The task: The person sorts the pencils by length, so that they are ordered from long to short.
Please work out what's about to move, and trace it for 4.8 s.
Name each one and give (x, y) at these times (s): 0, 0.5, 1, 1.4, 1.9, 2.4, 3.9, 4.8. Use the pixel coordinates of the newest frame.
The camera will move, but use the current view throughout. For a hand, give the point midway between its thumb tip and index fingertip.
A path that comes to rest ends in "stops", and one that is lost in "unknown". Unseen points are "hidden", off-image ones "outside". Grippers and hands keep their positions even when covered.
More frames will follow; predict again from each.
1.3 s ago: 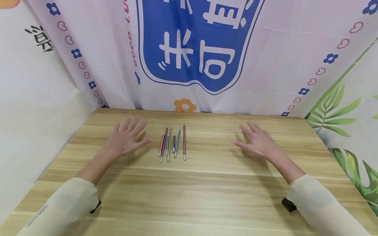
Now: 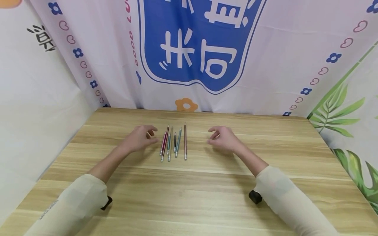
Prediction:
long red pencil: (185, 141) (185, 141) (185, 141) (186, 141) (189, 141) (190, 139) (211, 138) (233, 139)
left hand: (153, 135) (155, 135) (157, 135) (160, 135) (161, 134) stops
right hand: (203, 137) (189, 137) (182, 136) (179, 137) (182, 141) (184, 141) (203, 134) (226, 135)

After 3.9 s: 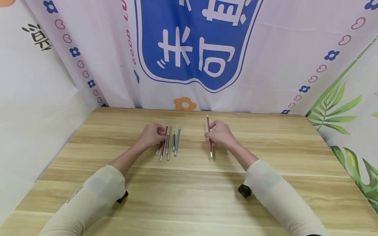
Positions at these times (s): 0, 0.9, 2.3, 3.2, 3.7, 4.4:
long red pencil: (210, 136) (232, 138) (247, 139) (265, 143) (268, 143) (270, 146)
long red pencil: (164, 143) (164, 143) (163, 143) (164, 137) (171, 136) (190, 138)
left hand: (160, 136) (161, 134) (158, 135) (162, 128) (169, 127) (189, 129)
right hand: (202, 133) (225, 133) (239, 134) (257, 138) (260, 138) (262, 141)

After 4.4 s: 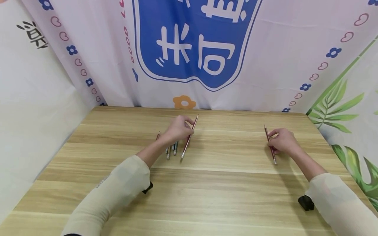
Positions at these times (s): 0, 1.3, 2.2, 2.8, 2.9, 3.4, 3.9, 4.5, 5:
long red pencil: (190, 137) (215, 141) (233, 145) (242, 146) (243, 146) (245, 146) (250, 147) (256, 147) (260, 146)
left hand: (188, 128) (213, 133) (230, 137) (238, 138) (239, 138) (241, 138) (245, 140) (250, 140) (254, 139)

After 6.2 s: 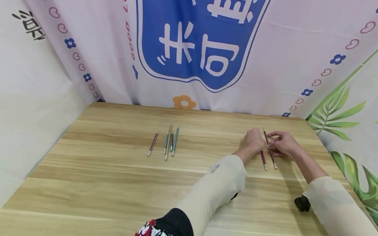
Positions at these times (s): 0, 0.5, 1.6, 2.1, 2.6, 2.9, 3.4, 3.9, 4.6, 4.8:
left hand: (256, 144) (255, 140) (248, 142) (240, 143) (235, 142) (225, 137) (203, 129) (181, 125) (167, 130) (167, 131)
right hand: (261, 141) (261, 141) (261, 141) (262, 141) (262, 142) (262, 141) (264, 139) (254, 134) (237, 137) (236, 137)

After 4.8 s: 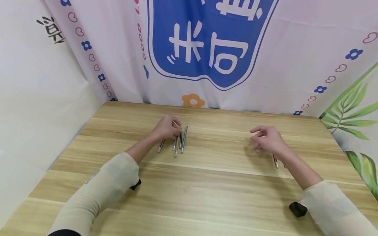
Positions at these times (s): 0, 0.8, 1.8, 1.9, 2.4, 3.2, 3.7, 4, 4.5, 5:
left hand: (176, 129) (173, 131) (173, 130) (173, 129) (171, 128) (165, 127) (163, 125) stops
right hand: (245, 135) (242, 137) (217, 136) (214, 136) (201, 134) (184, 132) (176, 130) (174, 130) (171, 132) (170, 133)

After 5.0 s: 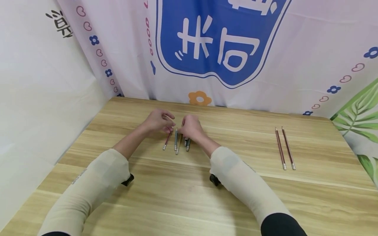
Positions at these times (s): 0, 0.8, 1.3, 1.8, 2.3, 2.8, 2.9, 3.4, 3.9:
tan wooden pencil: (181, 138) (181, 138) (180, 136) (185, 135) (192, 133) (198, 133) (200, 133) (209, 134) (219, 135)
left hand: (168, 122) (168, 121) (170, 122) (175, 123) (182, 123) (186, 123) stops
right hand: (176, 131) (173, 133) (177, 129) (180, 125) (186, 124) (193, 124) (195, 125) (204, 125) (214, 126)

